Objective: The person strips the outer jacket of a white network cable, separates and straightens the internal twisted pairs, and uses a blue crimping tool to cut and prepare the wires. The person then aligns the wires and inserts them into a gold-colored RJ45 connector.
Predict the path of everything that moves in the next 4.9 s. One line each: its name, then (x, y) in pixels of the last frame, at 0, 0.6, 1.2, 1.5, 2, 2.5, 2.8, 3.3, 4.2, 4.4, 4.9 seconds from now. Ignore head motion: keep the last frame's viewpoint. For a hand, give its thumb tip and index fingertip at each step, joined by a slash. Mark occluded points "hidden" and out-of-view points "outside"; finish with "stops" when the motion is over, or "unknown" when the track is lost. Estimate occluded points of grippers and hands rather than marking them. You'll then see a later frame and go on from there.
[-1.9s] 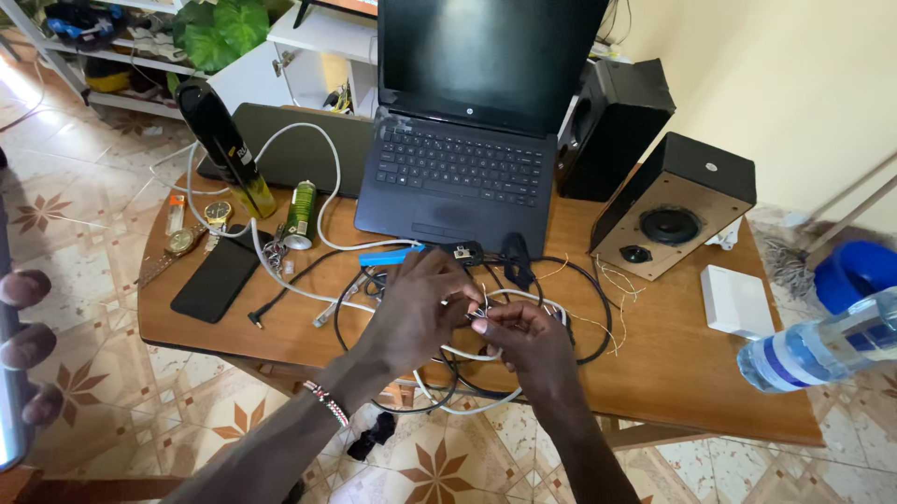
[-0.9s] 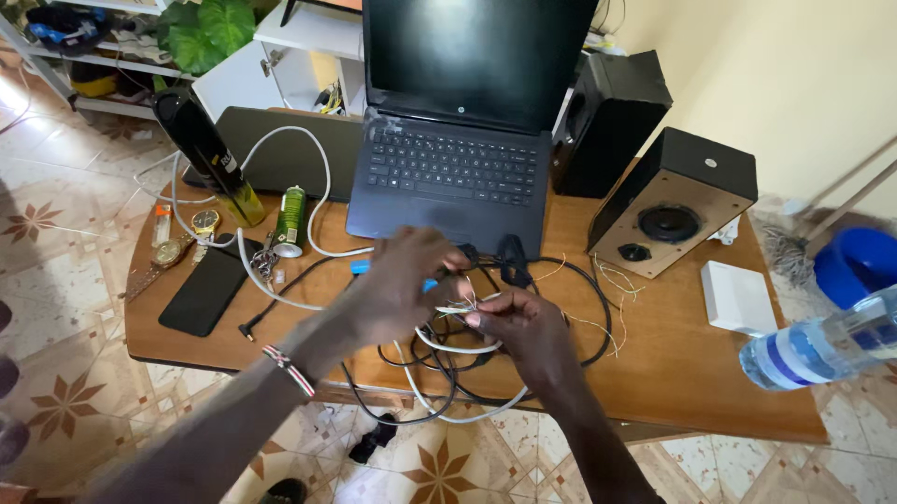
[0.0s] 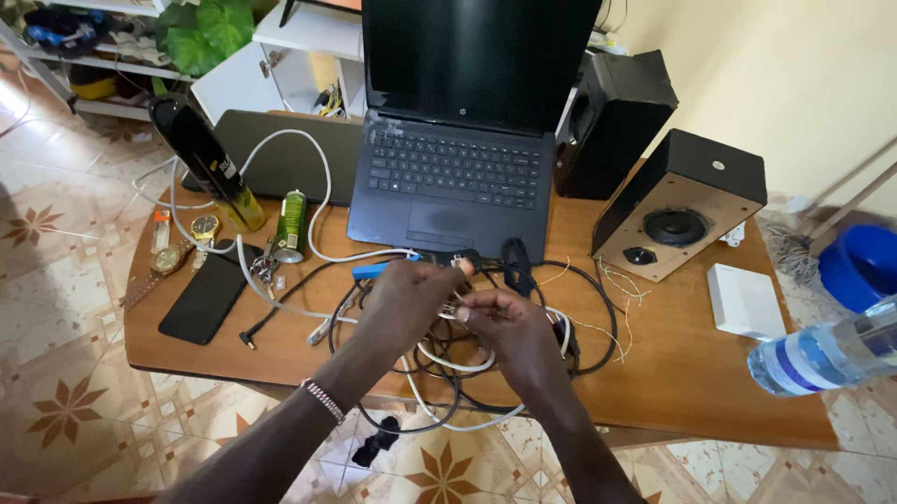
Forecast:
white network cable: (460, 367) (462, 360) (457, 366) (458, 365) (452, 367) (452, 361) (458, 355) (463, 359) (468, 354) (454, 334) (468, 243)
left hand: (459, 270)/(432, 311) (460, 301)/(451, 295) (456, 309)/(447, 303) (455, 306)/(438, 306) (456, 293)/(448, 296) (458, 293)/(451, 291) (459, 294)/(451, 294) (451, 297)/(445, 291) (450, 281)/(431, 281) (438, 264)/(421, 260) (415, 169)/(409, 180)
right hand: (463, 311)/(460, 307) (466, 309)/(463, 302) (462, 318)/(457, 307) (460, 313)/(456, 306) (464, 302)/(457, 295) (471, 296)/(463, 286) (466, 303)/(461, 294) (464, 303)/(459, 295) (444, 283)/(440, 285) (446, 271)/(436, 265) (448, 187)/(439, 185)

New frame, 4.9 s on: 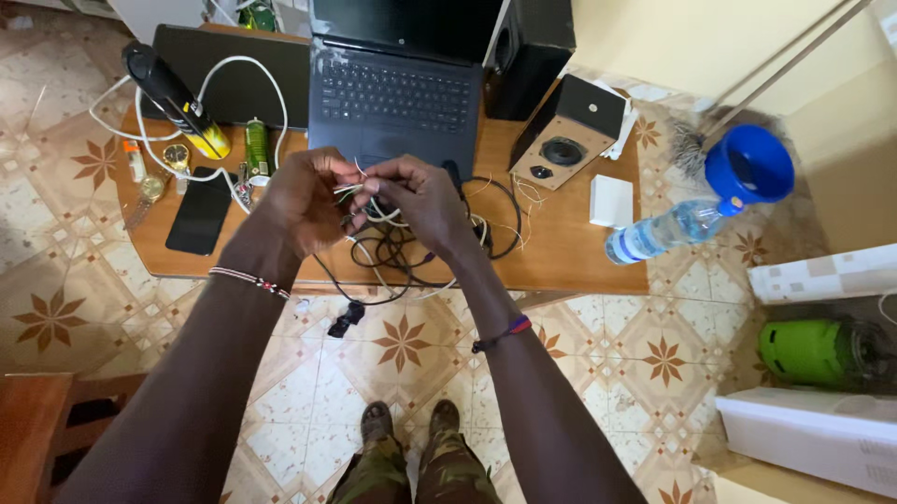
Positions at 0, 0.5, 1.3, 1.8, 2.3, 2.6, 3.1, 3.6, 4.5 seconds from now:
white network cable: (387, 217) (381, 213) (375, 201) (374, 202) (373, 205) (375, 200) (374, 214) (371, 216) (358, 214)
left hand: (348, 168)/(345, 177) (358, 143)/(349, 149) (361, 124)/(352, 109) (349, 134)/(352, 132) (266, 96)/(266, 98) (357, 136)/(352, 123) (352, 148)/(355, 146) (345, 156)/(346, 159) (319, 140)/(323, 145)
right hand: (372, 182)/(366, 177) (380, 151)/(374, 148) (369, 157)/(362, 154) (375, 154)/(367, 157) (374, 154)/(367, 150) (373, 158)/(368, 151) (373, 176)/(372, 171) (357, 159)/(357, 157) (327, 138)/(334, 151)

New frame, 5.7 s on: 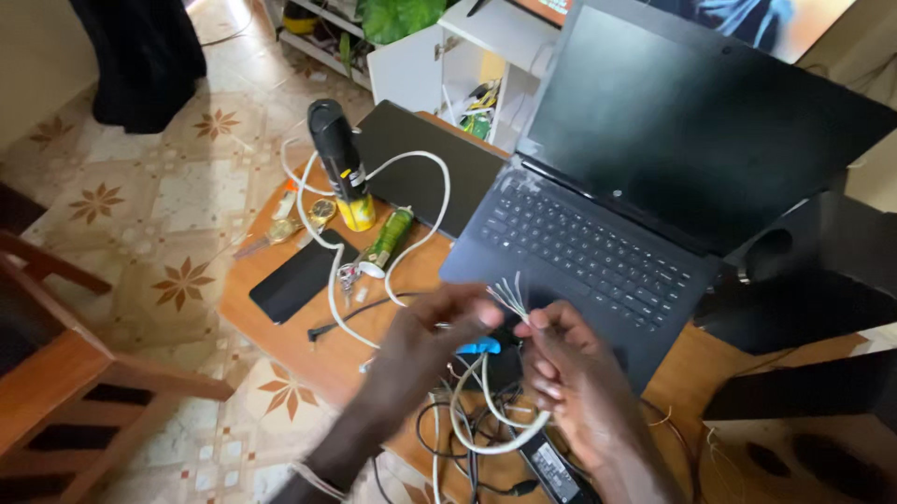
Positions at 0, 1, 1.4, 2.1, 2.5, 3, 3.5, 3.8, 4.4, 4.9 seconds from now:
white network cable: (498, 448) (461, 466) (458, 457) (452, 465) (478, 453) (493, 464) (492, 471) (489, 468) stops
left hand: (475, 313)/(477, 310) (326, 245)/(352, 236) (451, 330)/(457, 338) (460, 320)/(451, 344) (330, 228)/(342, 238) (489, 338)/(498, 333) (475, 338)/(482, 336) (477, 342)/(483, 342) (482, 336)/(482, 333) (483, 334)/(486, 335)
right hand: (538, 322)/(526, 339) (496, 350)/(490, 367) (489, 335)/(482, 355) (478, 342)/(472, 365) (511, 329)/(507, 344) (526, 350)/(504, 355) (526, 358)/(501, 355) (523, 354)/(505, 346) (527, 348)/(508, 339) (530, 346)/(510, 342)

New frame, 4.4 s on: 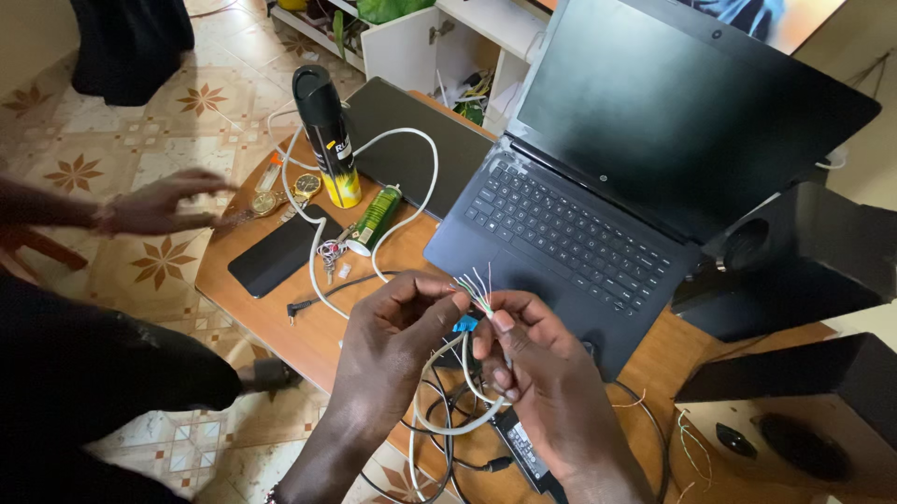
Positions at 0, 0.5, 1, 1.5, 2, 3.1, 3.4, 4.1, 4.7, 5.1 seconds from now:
left hand: (459, 302)/(459, 300) (460, 301)/(464, 303) (465, 309)/(471, 315) (459, 292)/(455, 290) (471, 303)/(473, 303) (480, 298)/(478, 298) (492, 297)/(489, 295) (491, 292)/(492, 297) (471, 303)/(460, 318) (475, 336)/(473, 319)
right hand: (504, 315)/(486, 308) (506, 313)/(488, 311) (514, 308)/(496, 313) (509, 309)/(489, 319) (513, 306)/(489, 317) (528, 298)/(506, 310) (526, 303)/(504, 310) (523, 305)/(501, 313) (504, 316)/(485, 327) (512, 316)/(493, 326)

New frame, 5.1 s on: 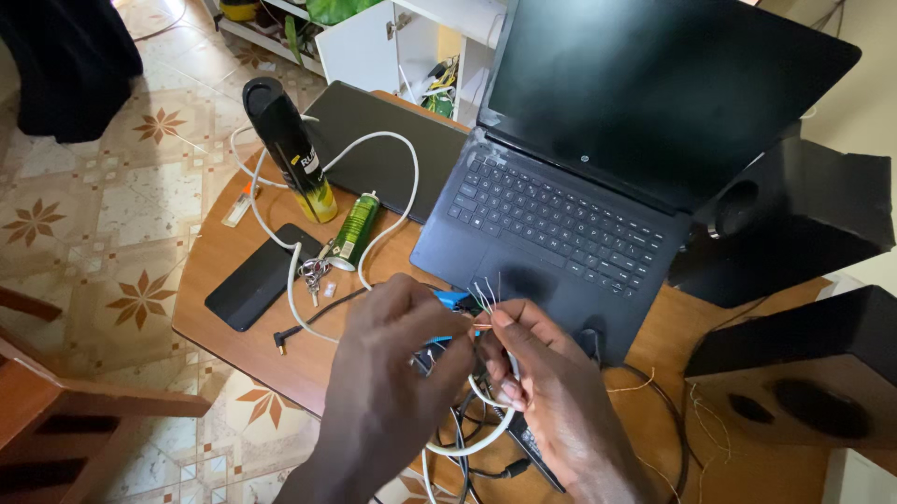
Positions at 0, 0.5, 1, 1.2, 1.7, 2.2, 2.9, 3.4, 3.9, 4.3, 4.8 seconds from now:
white network cable: (469, 448) (468, 445) (472, 445) (468, 440) (461, 435) (460, 449) (459, 450) (464, 447) (461, 436) (468, 431) (473, 424)
left hand: (466, 349)/(462, 331) (457, 339)/(454, 320) (469, 356)/(464, 335) (457, 342)/(452, 323) (449, 318)/(451, 316) (445, 334)/(419, 346) (439, 334)/(444, 346) (460, 324)/(451, 302) (453, 257)/(454, 272) (473, 294)/(470, 292) (451, 272)/(450, 280)
right hand: (503, 319)/(484, 331) (499, 317)/(479, 332) (506, 319)/(484, 327) (503, 318)/(484, 325) (498, 314)/(478, 317) (489, 326)/(470, 341) (503, 328)/(488, 328) (498, 317)/(490, 324) (493, 304)/(480, 303) (502, 290)/(492, 295) (485, 282)/(471, 281)

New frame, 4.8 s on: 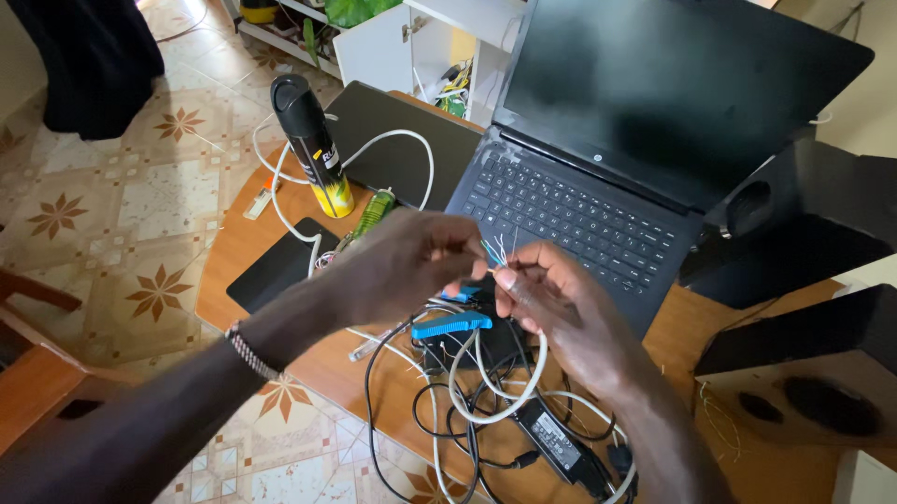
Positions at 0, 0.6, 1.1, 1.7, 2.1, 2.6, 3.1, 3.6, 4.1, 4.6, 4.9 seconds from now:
white network cable: (493, 419) (504, 434) (506, 434) (501, 437) (493, 436) (490, 438) (488, 436) stops
left hand: (474, 270)/(471, 278) (499, 303)/(498, 291) (492, 292)/(495, 287) (435, 241)/(443, 258) (479, 295)/(484, 288) (471, 328)/(472, 310) (465, 330)/(455, 308) (451, 309)/(454, 307) (379, 260)/(398, 267) (465, 299)/(472, 306) (468, 301)/(473, 304)
right hand: (506, 280)/(491, 279) (534, 300)/(525, 307) (514, 312)/(510, 309) (496, 327)/(494, 324) (500, 320)/(498, 315) (506, 315)/(498, 312) (492, 319)/(492, 319) (487, 323)/(483, 323) (483, 322)/(480, 324) (500, 316)/(487, 314) (504, 315)/(494, 317)

